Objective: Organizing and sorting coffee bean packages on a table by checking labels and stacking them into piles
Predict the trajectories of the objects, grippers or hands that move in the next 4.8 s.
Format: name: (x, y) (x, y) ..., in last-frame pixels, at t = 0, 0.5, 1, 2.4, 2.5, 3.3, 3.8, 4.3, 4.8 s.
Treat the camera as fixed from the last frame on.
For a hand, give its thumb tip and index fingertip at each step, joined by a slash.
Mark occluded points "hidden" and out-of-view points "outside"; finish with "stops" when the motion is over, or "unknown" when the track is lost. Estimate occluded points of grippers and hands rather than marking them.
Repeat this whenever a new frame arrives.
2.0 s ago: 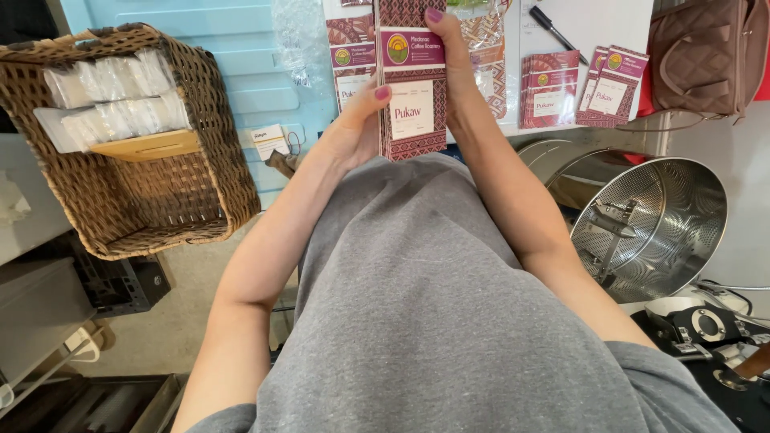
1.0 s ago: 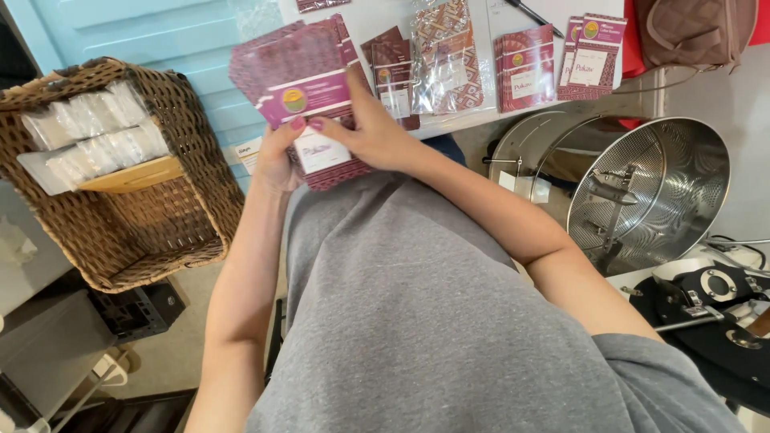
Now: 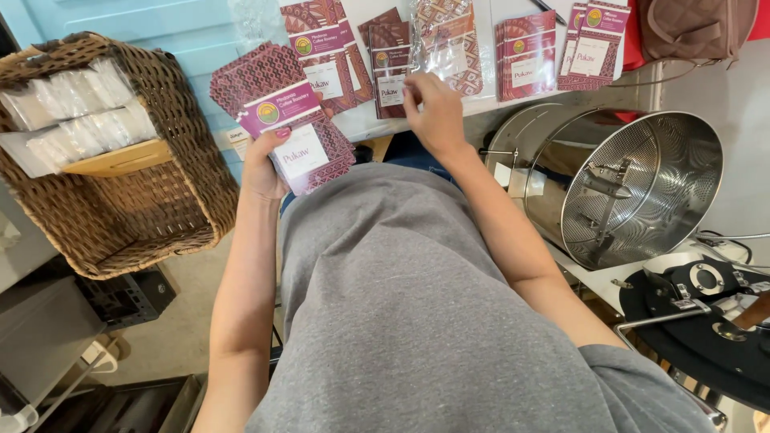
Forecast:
stack of purple Pukaw coffee packages: (284, 118) (299, 133) (300, 126) (319, 99) (321, 91) (325, 71) (337, 63) stops
clear plastic wrapper: (446, 43) (441, 45) (412, 73) (412, 43) (417, 39) (389, 40) (389, 40) hidden hidden
orange patterned coffee package bundle: (450, 46) (450, 46) (450, 46) (450, 46) (450, 46) (454, 39) (454, 36) (463, 38) outside
left hand: (290, 134)/(298, 101) (304, 148)/(319, 112) (307, 142)/(315, 110) (326, 117)/(324, 98) (329, 108)/(328, 87) (326, 90)/(328, 71) (341, 80)/(343, 63) (344, 84)/(345, 69) (345, 81)/(342, 59)
right hand: (406, 91)/(404, 86) (428, 69)/(454, 52) (453, 76)/(463, 48) (457, 68)/(473, 35) (459, 71)/(483, 44) (444, 53)/(488, 15) (443, 50)/(483, 27) (449, 56)/(469, 35) outside

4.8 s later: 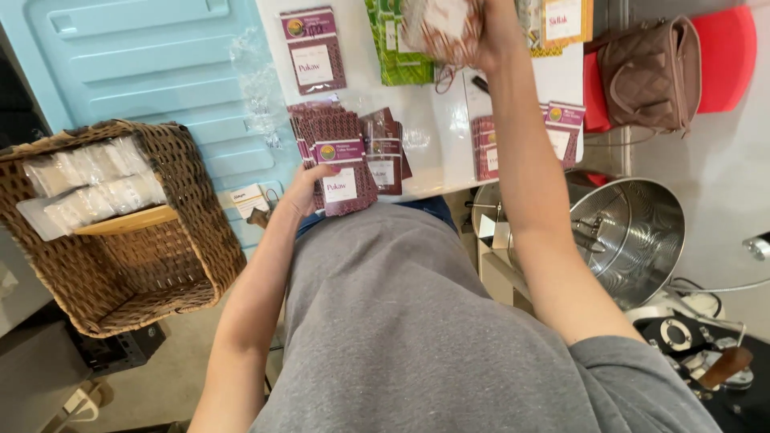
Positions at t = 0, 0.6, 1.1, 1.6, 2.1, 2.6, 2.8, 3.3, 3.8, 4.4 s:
stack of purple Pukaw coffee packages: (336, 159) (334, 156) (337, 154) (384, 154) (455, 165) (471, 161) (459, 160) (426, 159) (404, 147) (402, 151)
purple Pukaw coffee package: hidden hidden hidden hidden (470, 162) (487, 156) (476, 151) (446, 150) (430, 140) (431, 146)
left hand: (339, 174)/(337, 154) (339, 171)/(335, 154) (343, 165)/(339, 147) (384, 170)/(380, 151) (446, 180)/(440, 160) (462, 176)/(448, 157) (444, 173)/(430, 150) (420, 171)/(402, 138) (396, 149)/(378, 127) (398, 152)/(380, 131)
right hand: (459, 40)/(446, 17) outside outside (411, 139)/(414, 142) (483, 171)/(486, 148) (495, 162)/(509, 144) (488, 164)/(500, 147) (461, 155)/(466, 139) (443, 143)/(450, 120) (448, 146)/(450, 132)

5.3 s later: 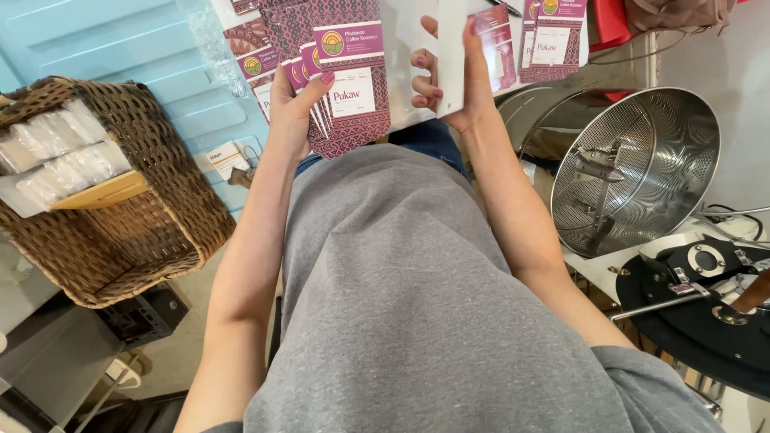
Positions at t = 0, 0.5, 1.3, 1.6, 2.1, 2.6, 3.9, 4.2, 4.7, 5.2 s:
stack of purple Pukaw coffee packages: (333, 67) (316, 69) (318, 72) (317, 70) (334, 68) (340, 69) (305, 71) (306, 71) (317, 70) (333, 67)
purple Pukaw coffee package: (451, 54) (406, 58) (403, 66) (402, 65) (402, 62) (402, 62) hidden hidden hidden hidden
purple Pukaw coffee package: (350, 63) (333, 64) (332, 63) (331, 59) (349, 64) (354, 64) (401, 68) (400, 68) (393, 68) (393, 68)
purple Pukaw coffee package: hidden hidden hidden hidden hidden hidden (315, 68) (315, 68) (325, 63) (343, 59)
left hand: (332, 78)/(312, 57) (313, 83)/(299, 65) (315, 80)/(296, 64) (315, 77)/(295, 57) (334, 83)/(311, 57) (343, 86)/(321, 53) (308, 75)/(287, 59) (308, 75)/(286, 60) (315, 73)/(294, 53) (327, 69)/(308, 41)
right hand: (474, 23)/(424, 23) (381, 74)/(433, 23) (381, 72)/(403, 42) (383, 68)/(405, 41) (349, 85)/outside (358, 80)/outside (406, 73)/(420, 31) (408, 75)/(417, 39) (386, 44)/(387, 44) (356, 68)/(373, 59)

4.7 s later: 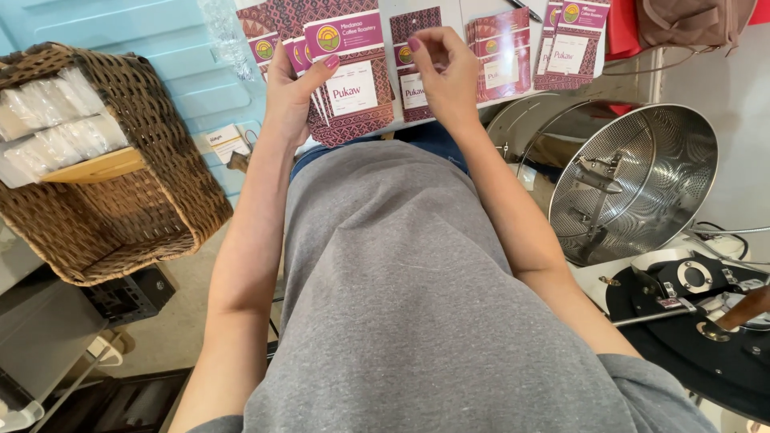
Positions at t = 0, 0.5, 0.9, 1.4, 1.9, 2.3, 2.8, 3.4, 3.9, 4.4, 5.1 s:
stack of purple Pukaw coffee packages: (337, 61) (356, 61) (358, 59) (335, 58) (350, 56) (343, 56) (348, 61) (362, 62) (360, 64) (353, 63) (363, 69)
purple Pukaw coffee package: (346, 55) (368, 53) (384, 51) (394, 50) (471, 54) (441, 48) (429, 62) hidden hidden hidden hidden
purple Pukaw coffee package: hidden hidden hidden hidden (370, 49) (361, 51) (369, 55) (386, 58) (385, 60) (443, 44) (437, 64)
left hand: (335, 65)/(314, 42) (351, 62)/(332, 32) (341, 55)/(329, 30) (344, 49)/(321, 16) (335, 50)/(314, 16) (328, 54)/(309, 28) (334, 61)/(315, 35) (357, 66)/(329, 27) (357, 72)/(331, 34) (344, 64)/(321, 32) (352, 75)/(332, 39)
right hand: (411, 41)/(411, 41) (381, 64)/(398, 56) (399, 57)/(411, 24) (421, 44)/(431, 33) (492, 11)/(454, 29) (399, 66)/(458, 6) (418, 39)/(424, 27) (388, 65)/outside (387, 66)/(422, 14) (468, 21)/outside (423, 42)/(417, 36)

